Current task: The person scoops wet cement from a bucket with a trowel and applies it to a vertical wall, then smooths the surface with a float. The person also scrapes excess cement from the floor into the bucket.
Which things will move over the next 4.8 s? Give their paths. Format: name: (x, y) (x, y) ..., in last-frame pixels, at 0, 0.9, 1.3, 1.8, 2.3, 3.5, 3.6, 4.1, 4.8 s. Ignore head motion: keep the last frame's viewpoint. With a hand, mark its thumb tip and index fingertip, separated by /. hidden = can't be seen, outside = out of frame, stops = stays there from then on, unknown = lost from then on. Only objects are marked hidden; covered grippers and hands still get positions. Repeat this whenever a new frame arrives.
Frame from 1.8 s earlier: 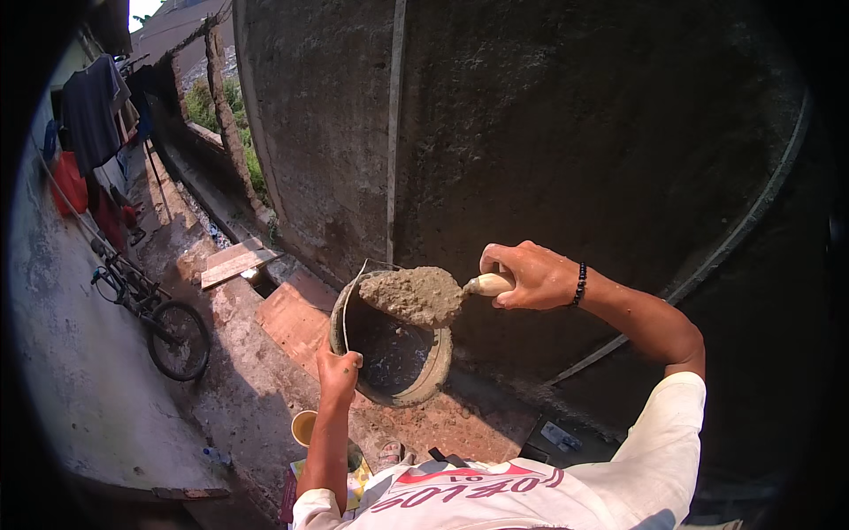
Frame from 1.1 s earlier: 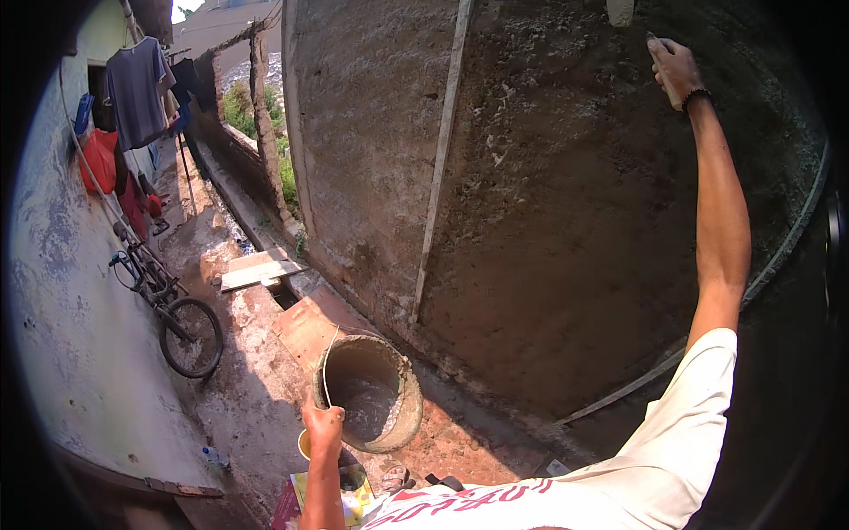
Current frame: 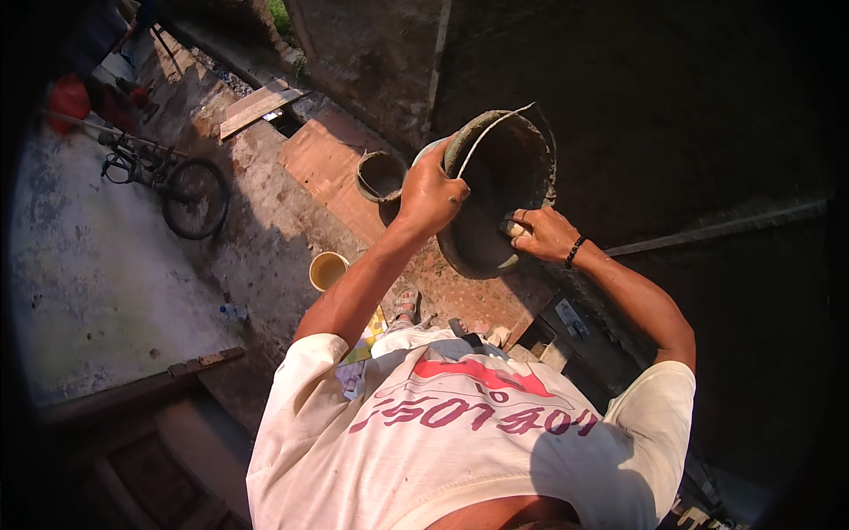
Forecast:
cement-coated green bucket: (491, 193) (373, 159) (389, 192) (493, 199) (525, 194) (470, 179) (488, 191) (572, 216) (549, 190)
wooden-handled trowel: (497, 223) hidden hidden (563, 180) (525, 226) hidden (674, 89) (587, 215) (612, 182)
left hand: (457, 190)/(458, 142) (335, 184)/(321, 145) (353, 216)/(331, 181) (457, 203)/(454, 158) (498, 185)/(501, 136) (431, 197)/(421, 154) (452, 202)/(442, 157) (550, 213)/(553, 163) (504, 200)/(498, 148)

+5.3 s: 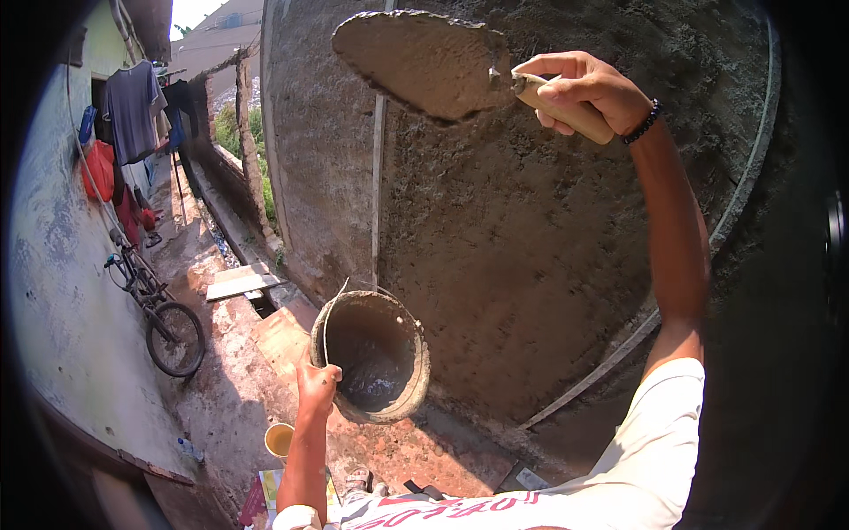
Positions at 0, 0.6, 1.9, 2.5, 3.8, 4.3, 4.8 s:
cement-coated green bucket: (370, 356) (400, 391) (333, 342) (325, 365) (369, 389) (364, 407) (384, 411)
wooden-handled trowel: (478, 77) (500, 303) (364, 323) (503, 6) (377, 407) (386, 389) (420, 393)
left hand: (339, 374)/(330, 338) (369, 398)/(362, 367) (296, 353)/(299, 317) (293, 382)/(281, 354) (341, 419)/(327, 384) (333, 423)/(330, 396) (358, 421)/(354, 386)
right hand: (549, 92)/(529, 78) (544, 305)/(531, 289) (412, 334)/(405, 311) (538, 9)/(533, 14) (384, 425)/(386, 401) (410, 420)/(400, 402) (430, 417)/(430, 401)

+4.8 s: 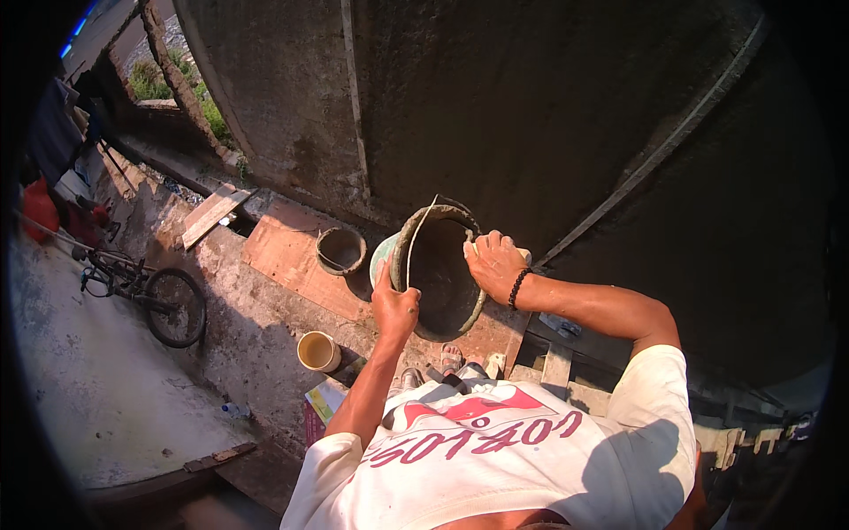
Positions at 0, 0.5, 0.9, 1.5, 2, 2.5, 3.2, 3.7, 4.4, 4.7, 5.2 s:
cement-coated green bucket: (432, 272) (434, 273) (413, 264) (376, 256) (424, 277) (431, 276) (436, 286) (466, 280) (499, 273) (509, 263) (529, 258)
wooden-handled trowel: (464, 241) (464, 283) (432, 288) (517, 95) outside (467, 284) (449, 272) (486, 290) (515, 293) (529, 243) (534, 273)
left hand: (410, 292)/(393, 256) (410, 282)/(403, 234) (378, 285)/(364, 247) (352, 297)/(326, 266) (405, 312)/(370, 293) (421, 322)/(399, 303) (414, 326)/(396, 300) (440, 315)/(418, 283) (473, 302)/(451, 266) (489, 287)/(467, 252) (508, 281)/(503, 234)
right hand: (481, 265)/(477, 247) (488, 296)/(483, 283) (461, 301)/(448, 279) (624, 114)/(600, 77) (630, 20)/(628, 20) (495, 299)/(482, 293) (484, 286)/(469, 276) (515, 299)/(498, 290) (539, 305)/(528, 294) (544, 262)/(543, 250) (550, 285)/(541, 271)

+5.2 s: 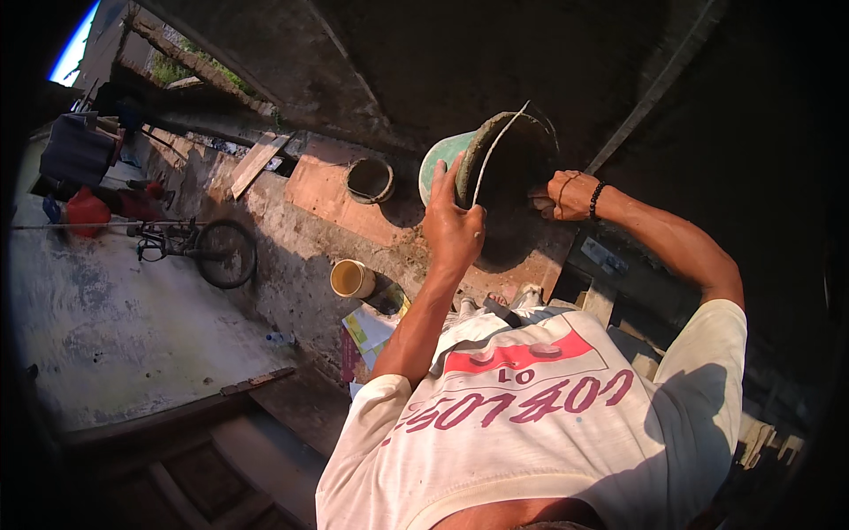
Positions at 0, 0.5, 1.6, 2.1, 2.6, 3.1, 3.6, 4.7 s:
cement-coated green bucket: (494, 183) (464, 160) (443, 191) (441, 199) (437, 202) (443, 201) (447, 191) (415, 209)
wooden-handled trowel: (532, 200) (493, 179) outside (488, 198) (467, 205) (474, 201) (486, 176) (462, 172)
left hand: (470, 210)/(456, 156) (428, 194)/(409, 161) (420, 228)/(399, 201) (422, 243)/(400, 219) (406, 243)/(389, 214) (417, 243)/(392, 211) (436, 233)/(411, 189) (392, 246)/(374, 225)
right hand: (550, 215)/(542, 197) (529, 190)/(514, 164) outside (513, 213)/(505, 209) (506, 207)/(485, 206) (515, 211)/(499, 201) (502, 189)/(505, 189) (538, 185)/(526, 148)

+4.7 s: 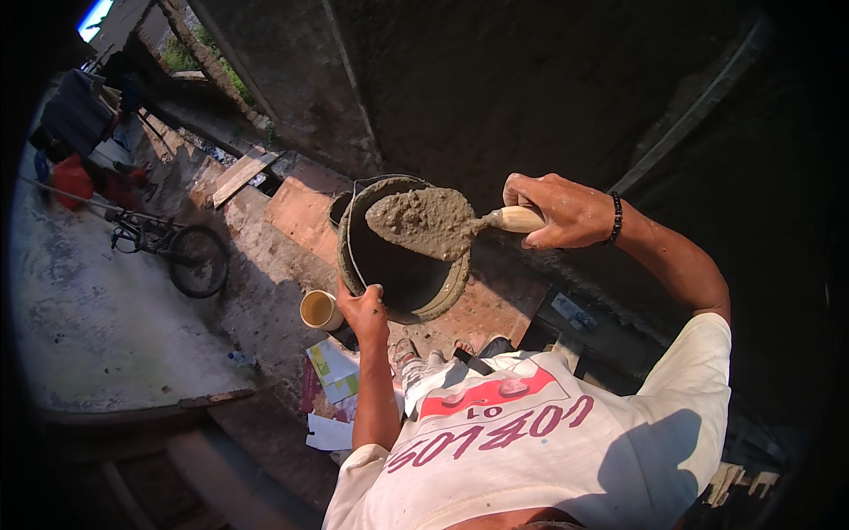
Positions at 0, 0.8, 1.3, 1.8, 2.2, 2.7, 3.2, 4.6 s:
cement-coated green bucket: (402, 252) (436, 253) (418, 256) (424, 263) (433, 262) (441, 264) (448, 260) (454, 249)
wooden-handled trowel: (458, 223) (531, 188) (466, 258) (453, 263) (459, 263) (464, 249) (472, 251) (476, 278)
left hand: (375, 286)/(358, 262) (406, 288)/(393, 262) (392, 297)/(377, 275) (390, 299)/(374, 270) (398, 298)/(376, 259) (406, 296)/(386, 258) (413, 294)/(391, 256) (426, 279)/(415, 231)
right hand: (530, 244)/(522, 207) (563, 201)/(569, 196) (496, 280)/(484, 270) (493, 270)/(474, 260) (500, 271)/(476, 261) (505, 266)/(482, 248) (511, 272)/(489, 254) (484, 281)/(475, 267)

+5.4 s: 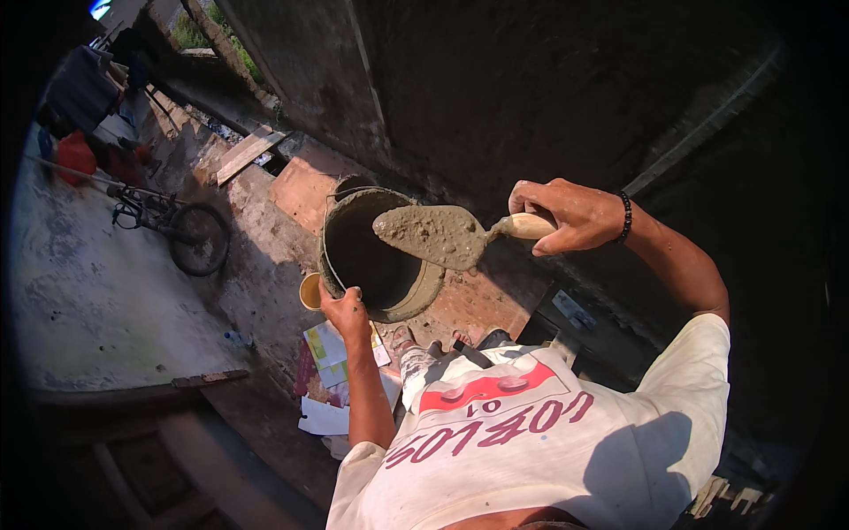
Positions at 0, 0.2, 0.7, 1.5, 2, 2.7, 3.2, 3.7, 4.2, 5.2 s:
cement-coated green bucket: (379, 257) (385, 272) (413, 263) (437, 258) (456, 252) (449, 235) (433, 216) (423, 206) (410, 193) (413, 182)
wooden-handled trowel: (467, 233) (514, 206) (522, 224) (447, 274) (489, 258) (479, 206) (464, 238) (462, 248) (442, 263) (483, 223)
left hand: (353, 292)/(336, 270) (359, 306)/(339, 283) (385, 303)/(362, 285) (393, 292)/(384, 262) (412, 283)/(397, 244) (416, 267)/(398, 235) (401, 251)/(377, 218) (393, 246)/(374, 203) (386, 243)/(364, 200) (385, 230)/(361, 189)
right hand: (541, 253)/(525, 217) (556, 196)/(552, 191) (555, 247)/(556, 238) (476, 292)/(468, 281) (517, 264)/(506, 258) (508, 244)/(493, 215) (487, 267)/(476, 236) (481, 274)/(480, 259) (456, 283)/(459, 270) (494, 251)/(499, 225)

